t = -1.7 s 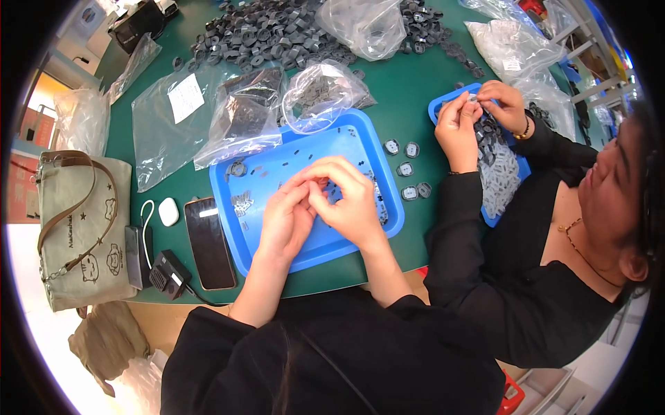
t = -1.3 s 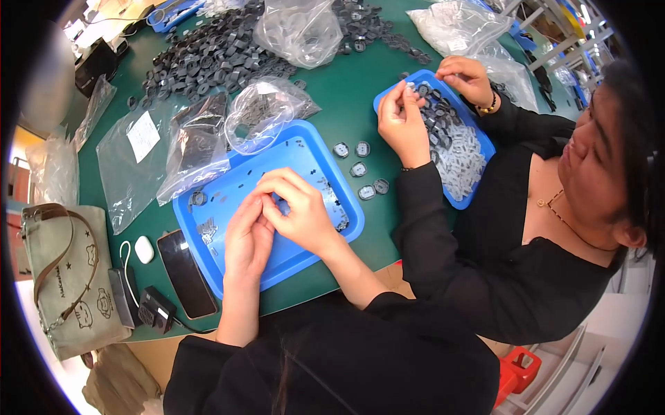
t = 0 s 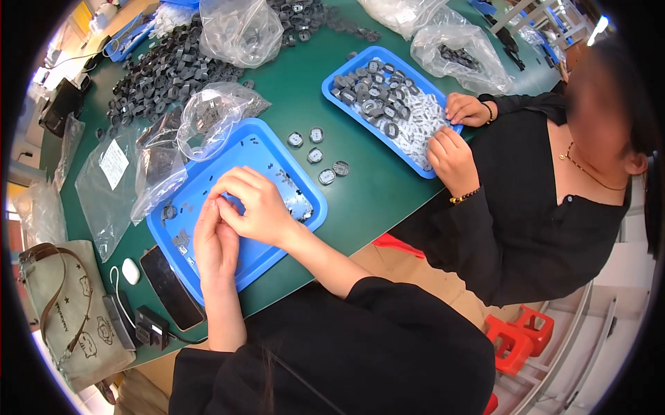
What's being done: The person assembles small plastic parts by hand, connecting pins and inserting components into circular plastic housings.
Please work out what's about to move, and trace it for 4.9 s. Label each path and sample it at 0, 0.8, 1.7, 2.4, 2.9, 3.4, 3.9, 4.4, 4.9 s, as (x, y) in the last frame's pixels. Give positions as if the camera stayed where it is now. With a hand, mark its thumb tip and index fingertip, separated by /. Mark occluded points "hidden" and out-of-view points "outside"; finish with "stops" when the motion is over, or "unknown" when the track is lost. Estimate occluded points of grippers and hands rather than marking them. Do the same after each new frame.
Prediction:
right hand: (222, 202)/(221, 198) (217, 199)/(223, 194) (219, 197)/(223, 189) (218, 202)/(223, 197) (241, 188)/(245, 175) (243, 197)/(242, 187) (242, 205)/(237, 195) stops

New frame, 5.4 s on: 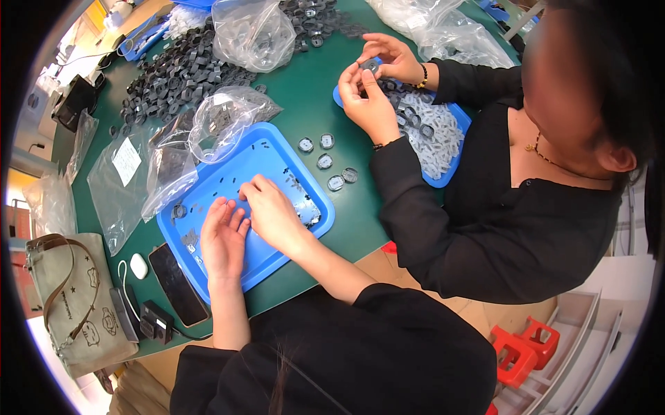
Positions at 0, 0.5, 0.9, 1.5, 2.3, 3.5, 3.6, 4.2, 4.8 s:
right hand: (250, 206)/(248, 199) (246, 200)/(239, 193) stops

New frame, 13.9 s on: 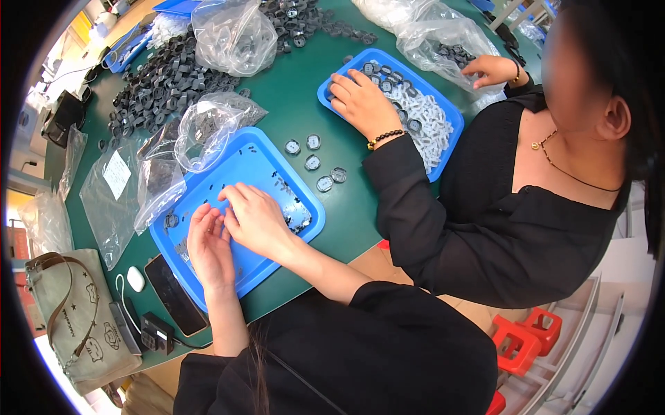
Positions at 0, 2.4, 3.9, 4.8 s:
round grey plastic housing: hidden (329, 73) (329, 73) (262, 124)

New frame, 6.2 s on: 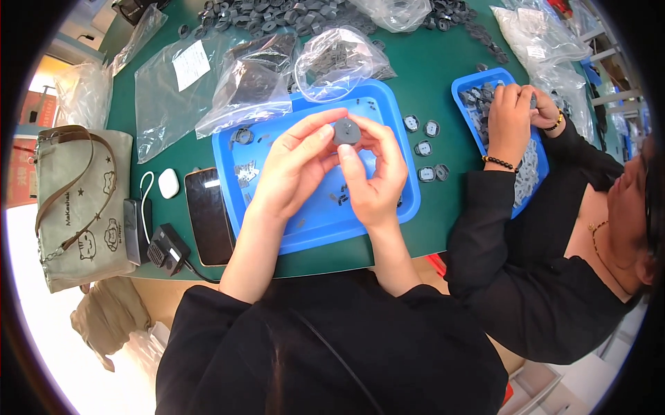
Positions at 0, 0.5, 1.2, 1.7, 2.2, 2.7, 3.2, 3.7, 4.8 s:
round grey plastic housing: (346, 132) (353, 137) (339, 139) (340, 128) (343, 133) (344, 138) (331, 154) (349, 144) (352, 143)
left hand: (325, 129)/(339, 109) (326, 134)/(344, 129) (329, 143)/(334, 131) (330, 141)/(329, 117) (331, 151)/(326, 116) (324, 137)/(329, 119) (317, 132)/(320, 135) (338, 150)/(340, 127) (333, 143)/(344, 126)
right hand: (342, 146)/(353, 121) (366, 135)/(350, 143) (344, 142)/(346, 146) (346, 141)/(345, 126) (344, 150)/(353, 125) (348, 147)/(355, 122) (326, 179)/(325, 138) (340, 159)/(350, 131) (347, 161)/(354, 130)

